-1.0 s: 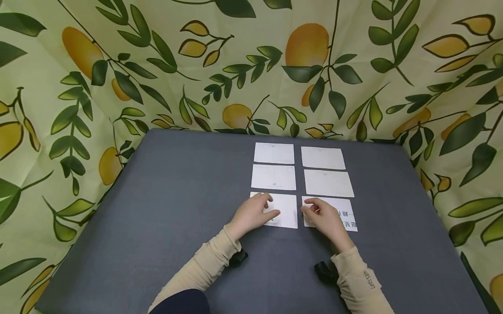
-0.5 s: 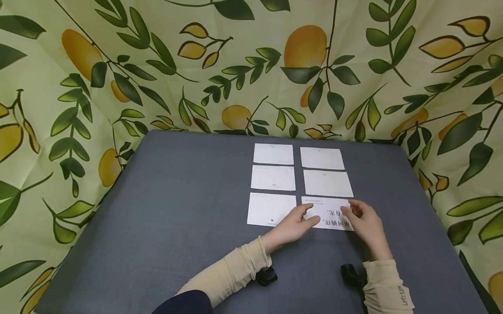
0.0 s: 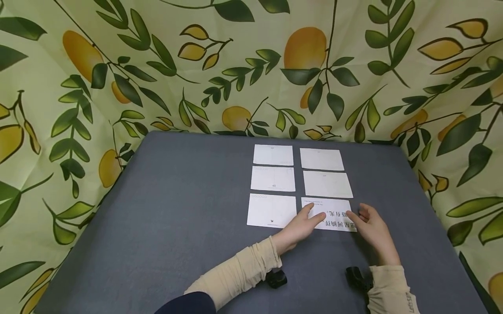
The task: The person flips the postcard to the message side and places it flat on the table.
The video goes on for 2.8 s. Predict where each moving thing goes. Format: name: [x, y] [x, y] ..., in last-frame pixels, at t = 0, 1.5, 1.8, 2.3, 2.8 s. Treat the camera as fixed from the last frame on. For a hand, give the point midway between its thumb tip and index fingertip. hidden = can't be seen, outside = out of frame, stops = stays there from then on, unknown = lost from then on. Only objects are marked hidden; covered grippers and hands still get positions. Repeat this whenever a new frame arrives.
white postcard with Chinese writing: [329, 215] [337, 206] [344, 199] [346, 204] [339, 214]
left hand: [323, 210] [313, 201] [320, 197] [324, 203] [324, 217]
right hand: [361, 210] [369, 205] [376, 200] [379, 204] [365, 216]

